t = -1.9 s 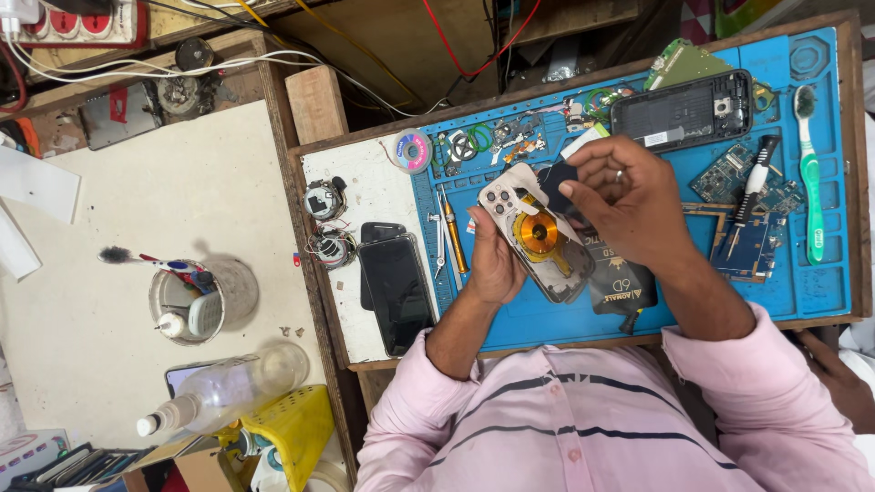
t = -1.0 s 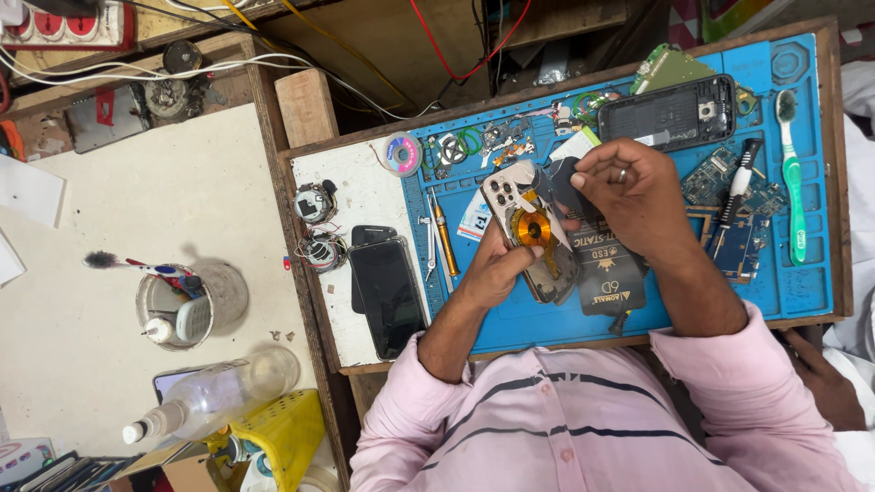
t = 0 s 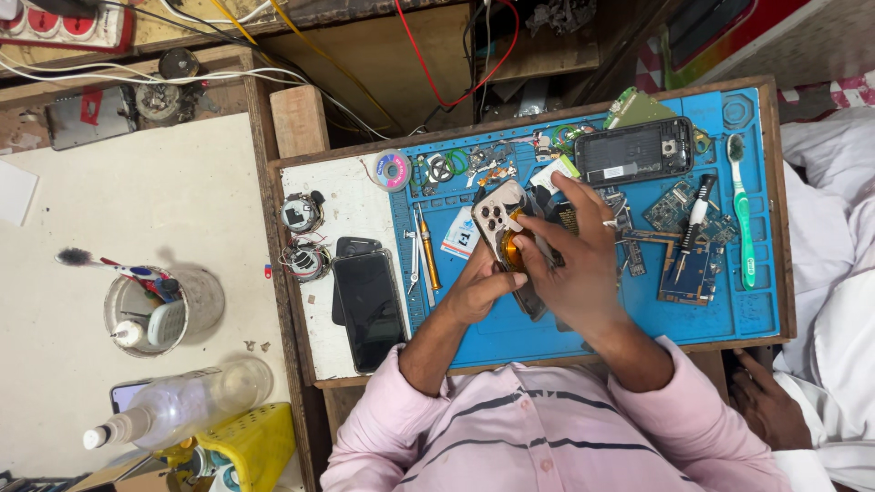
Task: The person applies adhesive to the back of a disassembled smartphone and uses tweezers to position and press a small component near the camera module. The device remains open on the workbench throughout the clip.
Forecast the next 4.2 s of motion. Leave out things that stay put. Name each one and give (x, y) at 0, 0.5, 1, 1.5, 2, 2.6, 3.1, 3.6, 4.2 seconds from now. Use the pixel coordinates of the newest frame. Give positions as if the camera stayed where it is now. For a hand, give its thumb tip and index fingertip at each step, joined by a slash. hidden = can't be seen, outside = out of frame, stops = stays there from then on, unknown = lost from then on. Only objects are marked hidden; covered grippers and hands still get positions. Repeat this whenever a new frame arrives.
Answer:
smartphone with exposed copper coil: (514, 249) (521, 259) (515, 257) (517, 252) (521, 254) (538, 261) (545, 245) (533, 242) (461, 248)
left hand: (515, 283)/(525, 219) (529, 299)/(532, 231) (530, 284)/(541, 252) (535, 275)/(540, 247) (546, 274)/(550, 243) (552, 289)/(556, 274) (568, 269)/(570, 231) (561, 267)/(559, 241) (480, 260)/(476, 216)
right hand: (521, 243)/(524, 223) (530, 255)/(536, 239) (526, 251)/(530, 239) (529, 242)/(533, 235) (533, 250)/(538, 236) (548, 258)/(556, 247) (558, 241)/(565, 225) (552, 235)/(555, 225) (603, 244)/(609, 238)

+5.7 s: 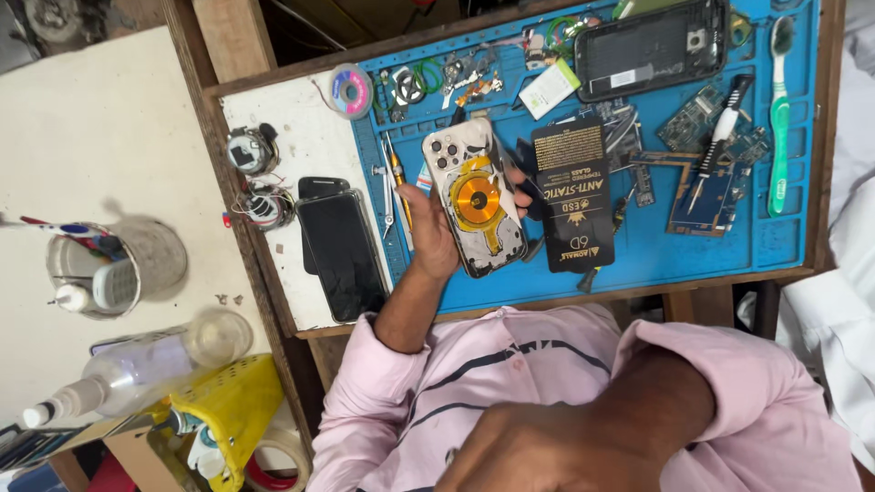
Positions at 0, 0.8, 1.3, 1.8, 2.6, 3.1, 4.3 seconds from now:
smartphone with exposed copper coil: (476, 198) (474, 193) (489, 189) (502, 215) (504, 217) (511, 211) (450, 195)
left hand: (397, 189)/(490, 151) (390, 187)/(493, 147) (411, 179)/(498, 138) (428, 181)/(535, 176) (440, 170)/(544, 189) (455, 180)/(537, 181) (360, 188)/(446, 114)
right hand: outside/(541, 487) (533, 468)/(516, 465) (488, 179)/(491, 155) (517, 211)/(480, 182) (501, 187)/(493, 176) (499, 169)/(497, 159) (550, 171)/(545, 154)

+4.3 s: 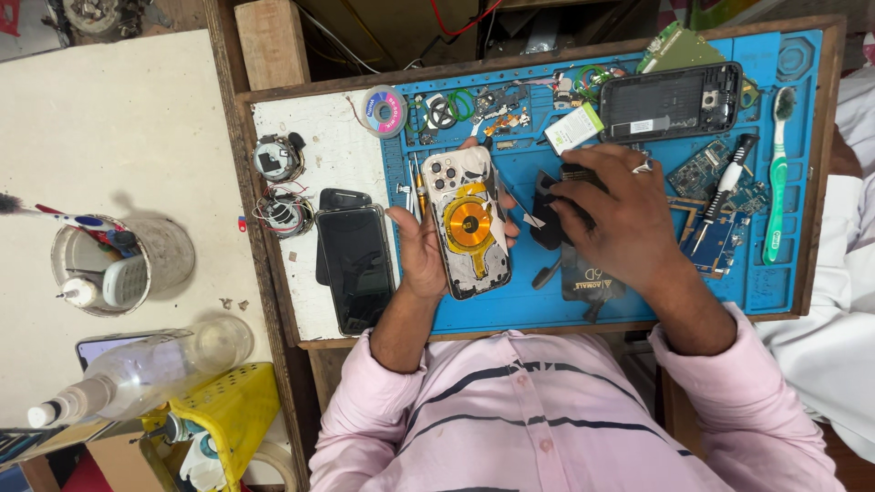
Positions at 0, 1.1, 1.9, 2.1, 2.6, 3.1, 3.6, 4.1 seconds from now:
smartphone with exposed copper coil: (466, 223) (481, 224) (495, 244) (495, 247) (497, 248) (499, 247) stops
left hand: (382, 211)/(466, 145) (389, 210)/(493, 155) (425, 216)/(506, 189) (430, 215)/(507, 185) (436, 209)/(523, 191) (437, 201)/(532, 201) (434, 195)/(532, 192) (435, 193)/(533, 196)
right hand: (561, 208)/(559, 192) (587, 187)/(585, 173) (509, 217)/(492, 202) (510, 226)/(486, 205) (512, 221)/(491, 201) (511, 215)/(496, 201) (504, 214)/(497, 200) (498, 207)/(493, 197)

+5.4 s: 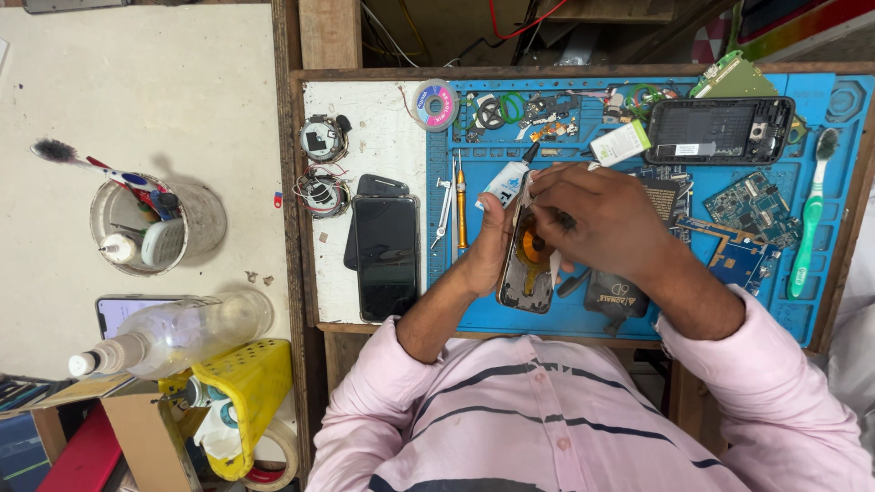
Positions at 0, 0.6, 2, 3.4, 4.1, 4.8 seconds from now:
smartphone with exposed copper coil: (530, 245) (531, 244) (535, 242) (487, 215) (484, 212) (493, 209)
left hand: (477, 202)/(566, 197) (482, 202)/(548, 179) (483, 206)/(556, 187) (394, 198)/(486, 136) (393, 215)/(473, 139) (416, 213)/(495, 154)
right hand: (540, 216)/(541, 205) (533, 214)/(538, 205) (535, 214)/(544, 195) (596, 222)/(602, 211) outside (544, 252)/(550, 245)

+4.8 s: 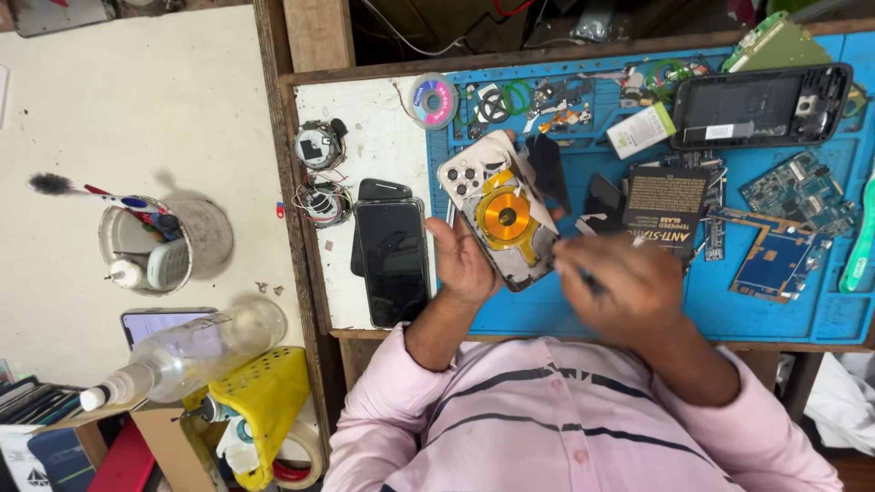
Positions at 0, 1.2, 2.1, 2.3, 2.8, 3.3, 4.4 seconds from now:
smartphone with exposed copper coil: (502, 212) (547, 226) (548, 228) (547, 228) (553, 235) stops
thin black hand tool: (585, 276) (600, 241) (598, 240) (608, 244) (618, 245) (610, 241) (599, 258)
left hand: (418, 222)/(501, 151) (477, 237)/(553, 201) (481, 237)/(552, 200) (490, 235)/(562, 200) (517, 234)/(563, 198) (521, 233)/(568, 205) (531, 259)/(559, 200)
right hand: (559, 257)/(565, 250) (580, 219)/(579, 208) (572, 220)/(581, 211) (581, 228)/(597, 213) (577, 223)/(601, 198) (584, 222)/(605, 202) (571, 242)/(593, 241)

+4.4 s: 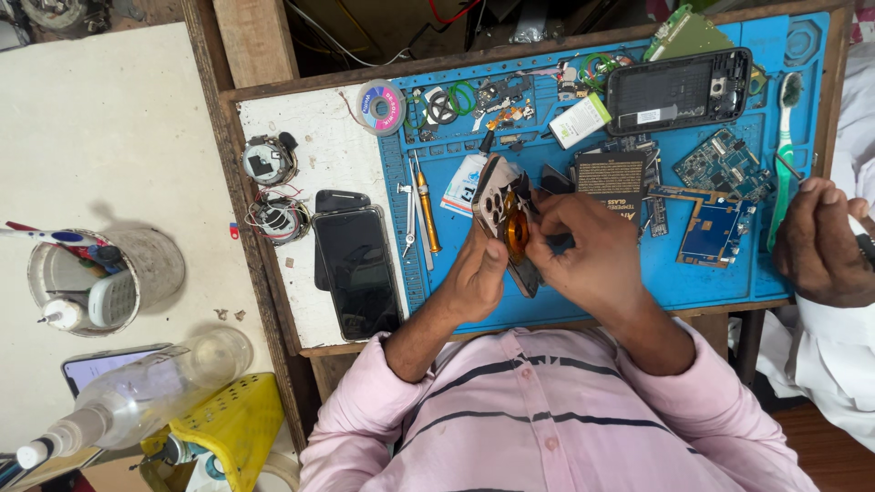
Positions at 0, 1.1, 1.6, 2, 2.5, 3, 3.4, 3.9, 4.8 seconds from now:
thin black hand tool: (555, 241) (555, 237) (561, 230) (566, 218) (568, 219) (561, 229) (560, 231) stops
left hand: (492, 247)/(512, 191) (496, 228)/(511, 184) (496, 227)/(509, 183) (484, 220)/(511, 182) (474, 213)/(521, 188) (487, 228)/(515, 190) (496, 261)/(522, 202) (503, 242)/(521, 205) (501, 238)/(515, 193)
right hand: (527, 229)/(548, 225) (530, 225)/(545, 224) (539, 221)/(553, 220) (548, 214)/(565, 214) (553, 218)/(570, 214) (533, 222)/(552, 205) (531, 222)/(552, 216) (529, 220)/(544, 221) (530, 219)/(545, 219)

